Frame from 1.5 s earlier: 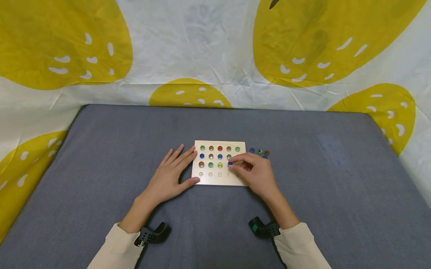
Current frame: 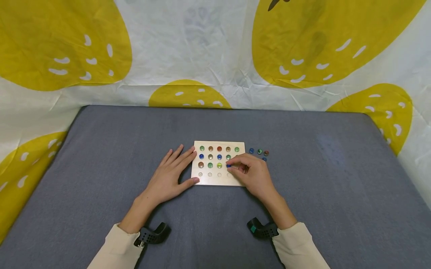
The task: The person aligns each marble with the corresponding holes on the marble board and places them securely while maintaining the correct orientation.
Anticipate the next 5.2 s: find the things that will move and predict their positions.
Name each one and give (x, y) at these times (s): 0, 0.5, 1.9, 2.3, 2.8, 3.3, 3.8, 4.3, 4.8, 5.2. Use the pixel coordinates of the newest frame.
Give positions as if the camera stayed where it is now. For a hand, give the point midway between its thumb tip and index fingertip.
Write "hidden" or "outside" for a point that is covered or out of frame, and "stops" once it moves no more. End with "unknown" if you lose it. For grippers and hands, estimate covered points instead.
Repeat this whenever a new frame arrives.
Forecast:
reddish amber glass marble: (266, 152) (266, 152) hidden hidden (271, 177) (270, 176) (270, 176) (269, 175) (272, 171) (268, 173)
right hand: (231, 167) (236, 160) (264, 161) (274, 167) (278, 177) (275, 175) (274, 176) (273, 177) (275, 173) (272, 176)

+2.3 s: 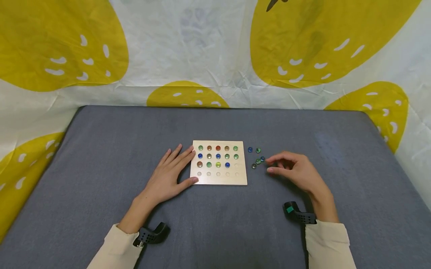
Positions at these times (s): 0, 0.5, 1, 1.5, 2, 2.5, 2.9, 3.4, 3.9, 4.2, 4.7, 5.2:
reddish amber glass marble: hidden (270, 176) (269, 176) (268, 175) (268, 175) (270, 171) (266, 173) (260, 170) (246, 166) (241, 164) (238, 164) (236, 164)
right hand: (272, 166) (277, 177) (273, 175) (272, 176) (272, 176) (273, 173) (271, 175) (263, 173) (249, 169) (243, 167) (240, 168) (239, 167)

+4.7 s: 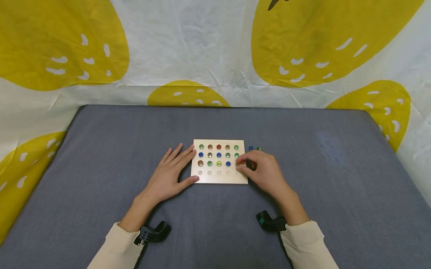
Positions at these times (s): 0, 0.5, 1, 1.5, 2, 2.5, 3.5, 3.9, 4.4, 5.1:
green glass marble: (260, 163) (260, 163) (260, 163) (260, 163) (260, 163) (261, 168) (262, 174) (260, 175) (259, 175) hidden
right hand: (241, 167) (240, 166) (241, 166) (248, 162) (265, 158) (268, 165) (265, 175) stops

